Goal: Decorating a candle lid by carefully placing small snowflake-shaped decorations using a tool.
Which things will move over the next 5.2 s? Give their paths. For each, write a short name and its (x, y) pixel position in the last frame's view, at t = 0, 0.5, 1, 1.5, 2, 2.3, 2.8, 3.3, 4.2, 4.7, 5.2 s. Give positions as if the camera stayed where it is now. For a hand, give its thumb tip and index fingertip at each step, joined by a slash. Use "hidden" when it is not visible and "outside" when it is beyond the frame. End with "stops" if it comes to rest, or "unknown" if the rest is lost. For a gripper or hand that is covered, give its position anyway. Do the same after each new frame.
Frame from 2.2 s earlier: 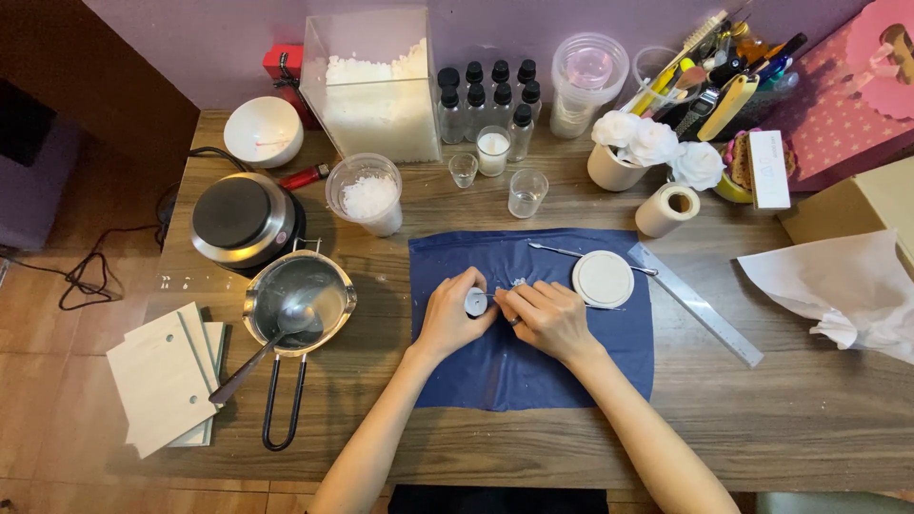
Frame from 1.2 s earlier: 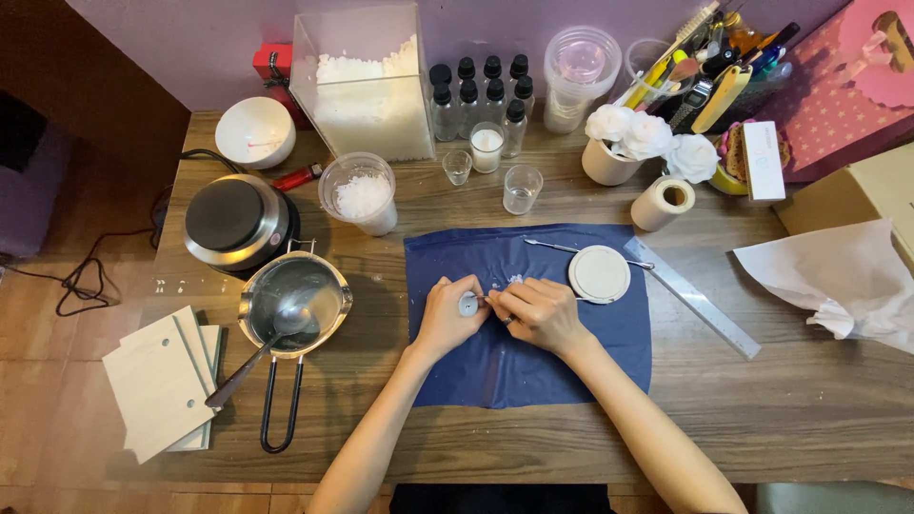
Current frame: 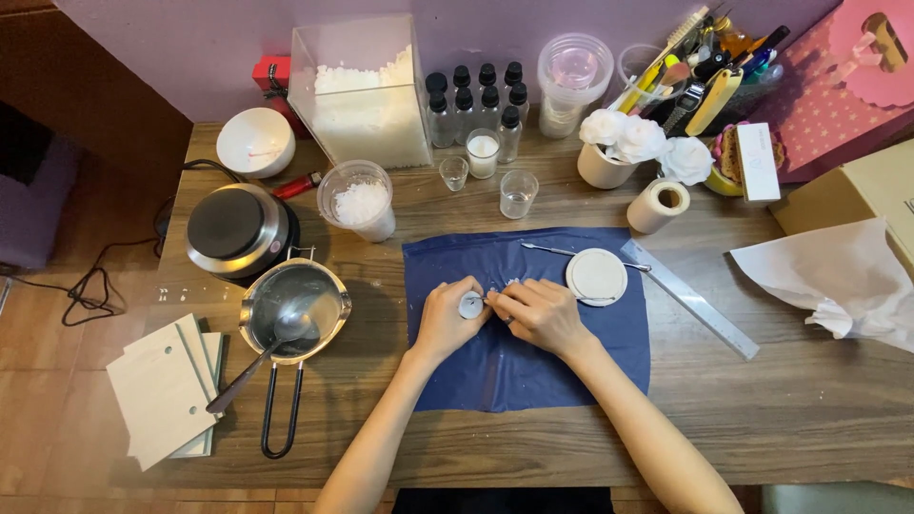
left hand: (494, 310)/(482, 301) (487, 307)/(478, 305) (487, 302)/(477, 293) (488, 304)/(477, 297) (482, 304)/(476, 298) (484, 303)/(478, 298) (485, 298)/(476, 298) (486, 303)/(478, 298) (485, 304)/(475, 288) (472, 283)/(473, 275) (485, 300)/(475, 278)
right hand: (497, 292)/(507, 308) (496, 301)/(504, 313) (487, 308)/(496, 317) (504, 288)/(515, 306) (500, 292)/(509, 309) (496, 292)/(505, 309) (491, 310)/(503, 323) (497, 295)/(504, 309) (490, 306)/(502, 312) (495, 318)/(522, 312) (501, 316)/(522, 305)

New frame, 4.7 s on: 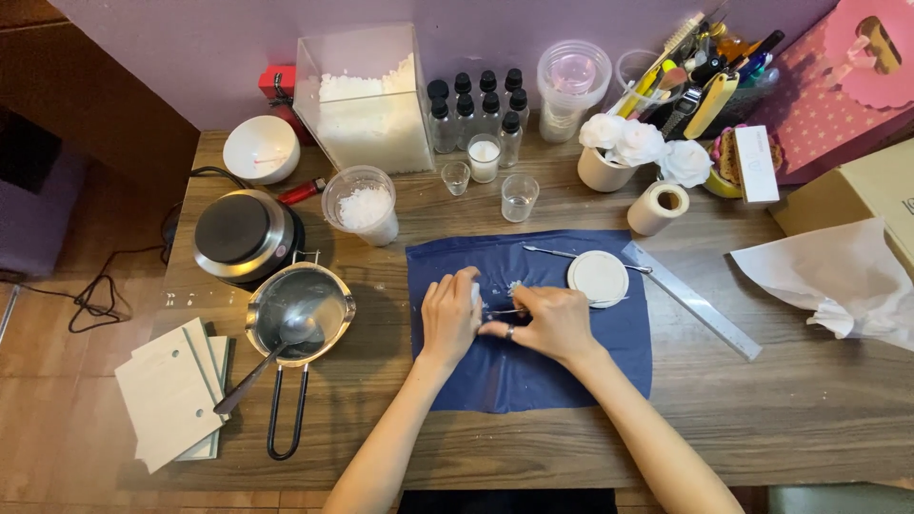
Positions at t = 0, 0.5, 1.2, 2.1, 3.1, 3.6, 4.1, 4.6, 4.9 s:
thin metal carving tool: (554, 306) (560, 303) (557, 303) (547, 306) (550, 313) (544, 310) (543, 311) stops
left hand: (476, 286)/(476, 277) (489, 303)/(478, 280) (493, 317)/(484, 283) (497, 311)/(487, 307) (493, 309)/(485, 304) stops
right hand: (498, 320)/(525, 314) (505, 318)/(525, 307) (502, 317)/(527, 313) (499, 303)/(505, 306) (497, 307)/(509, 320) (491, 311)/(506, 315) (494, 304)/(505, 313) (489, 312)/(503, 320) (487, 317)/(500, 323)

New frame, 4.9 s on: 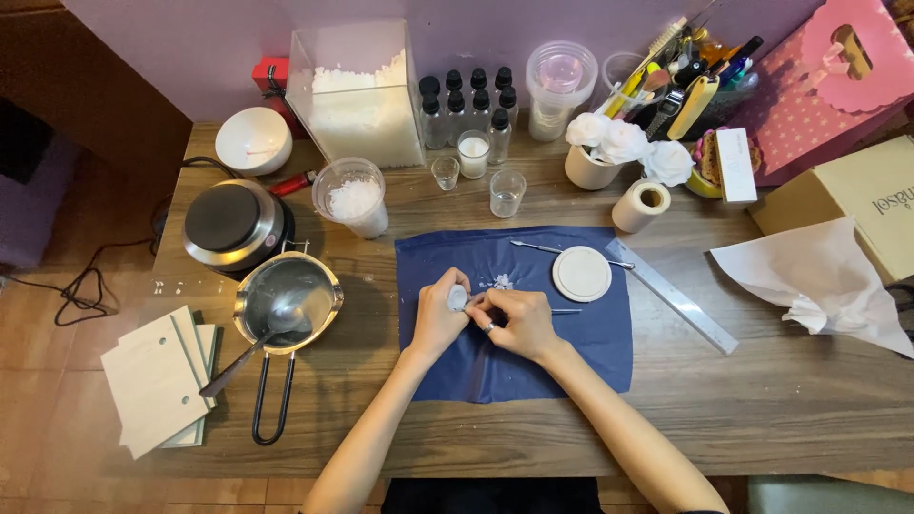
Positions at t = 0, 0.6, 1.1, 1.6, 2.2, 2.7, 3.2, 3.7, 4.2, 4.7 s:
thin metal carving tool: (523, 307) (554, 289) (542, 290) (534, 291) (537, 289) (531, 294) (533, 295) (532, 300) (530, 300) (561, 287)
right hand: (472, 307)/(485, 314) (496, 291)/(531, 294) (486, 283)/(499, 297) (485, 285)/(498, 296) (485, 286)/(494, 297) (482, 291)/(495, 302) (480, 297)/(495, 307) (479, 303)/(495, 312) (479, 309)/(496, 313) (495, 301)/(526, 296)

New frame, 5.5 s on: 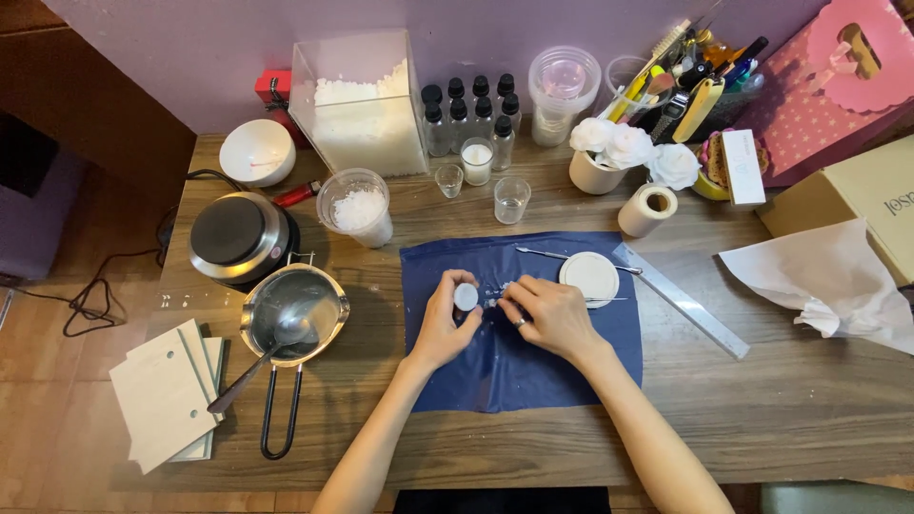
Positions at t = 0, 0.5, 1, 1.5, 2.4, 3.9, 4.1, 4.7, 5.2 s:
thin metal carving tool: (560, 300) (565, 295) (555, 304) (540, 314) (537, 333) stops
left hand: (479, 307)/(472, 283) (481, 299)/(477, 269) (465, 289)/(468, 281) (471, 297)/(476, 269) (487, 329)/(476, 291) (482, 298)/(485, 286) (468, 296)/(476, 285) (467, 294)/(484, 290) (459, 289)/(479, 286)
right hand: (502, 299)/(513, 305) (511, 300)/(534, 301) (498, 299)/(504, 302) (497, 296)/(495, 297) (495, 318)/(475, 297) (490, 306)/(476, 290) (498, 315)/(479, 295) stops

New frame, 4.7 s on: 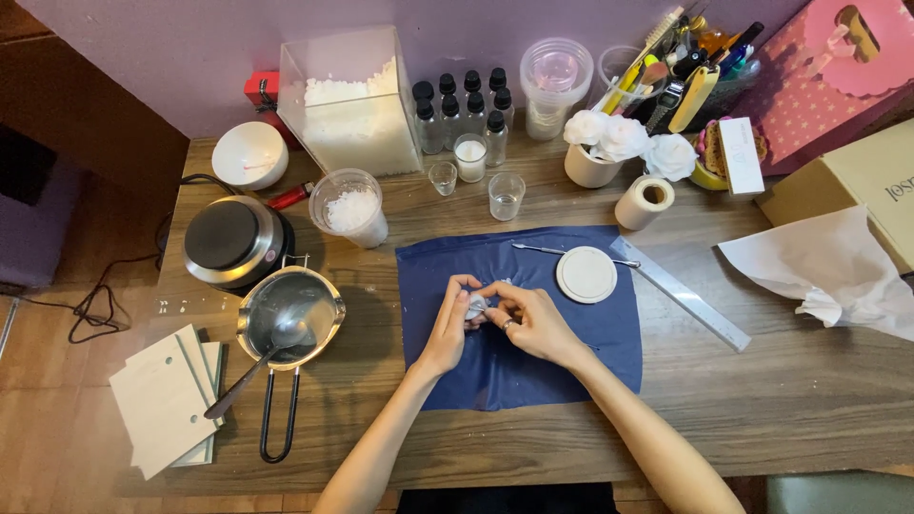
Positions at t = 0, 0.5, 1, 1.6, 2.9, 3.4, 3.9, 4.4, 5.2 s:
small round white wax candle: (474, 304) (470, 302) (472, 300) (471, 301) (468, 303) (466, 303) (469, 300) (467, 299) (461, 291)
thin metal carving tool: (537, 328) (534, 324) (535, 328) (540, 325) (543, 325) (537, 328) (533, 325) (541, 321) (551, 315)
left hand: (463, 292)/(479, 287) (454, 287)/(474, 283) (454, 288)/(480, 279) (457, 286)/(482, 279) (454, 278)/(475, 319) (449, 278)/(478, 316) (450, 277)/(487, 296) (459, 286)/(469, 289) (463, 289)/(473, 281)
right hand: (488, 313)/(476, 299) (488, 310)/(472, 295) (487, 304)/(472, 288) (489, 308)/(472, 291) (488, 312)/(475, 300) (482, 305)/(473, 297) (491, 293)/(474, 281) (499, 294)/(489, 286) (502, 286)/(498, 284)

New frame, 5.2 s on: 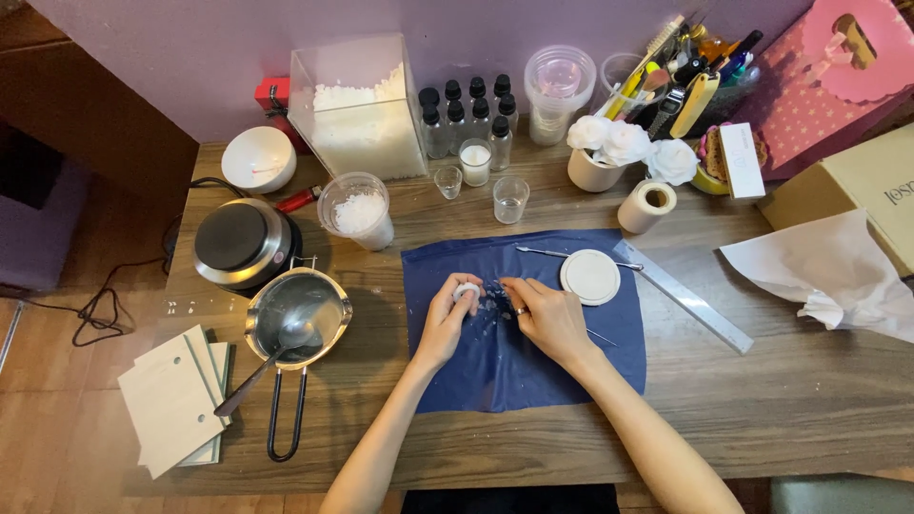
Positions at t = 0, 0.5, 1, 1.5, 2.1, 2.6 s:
thin metal carving tool: (557, 317) (556, 313) (553, 316) (546, 317) (533, 315) (539, 311)
left hand: (469, 291)/(479, 284) (465, 283)/(482, 288) (470, 290)/(473, 279) (488, 303)/(474, 280) stops
right hand: (508, 288)/(504, 287) (500, 294)/(511, 298) (500, 292)/(496, 288) (497, 302)/(496, 299) (493, 307)/(491, 308) (499, 306)/(498, 309)

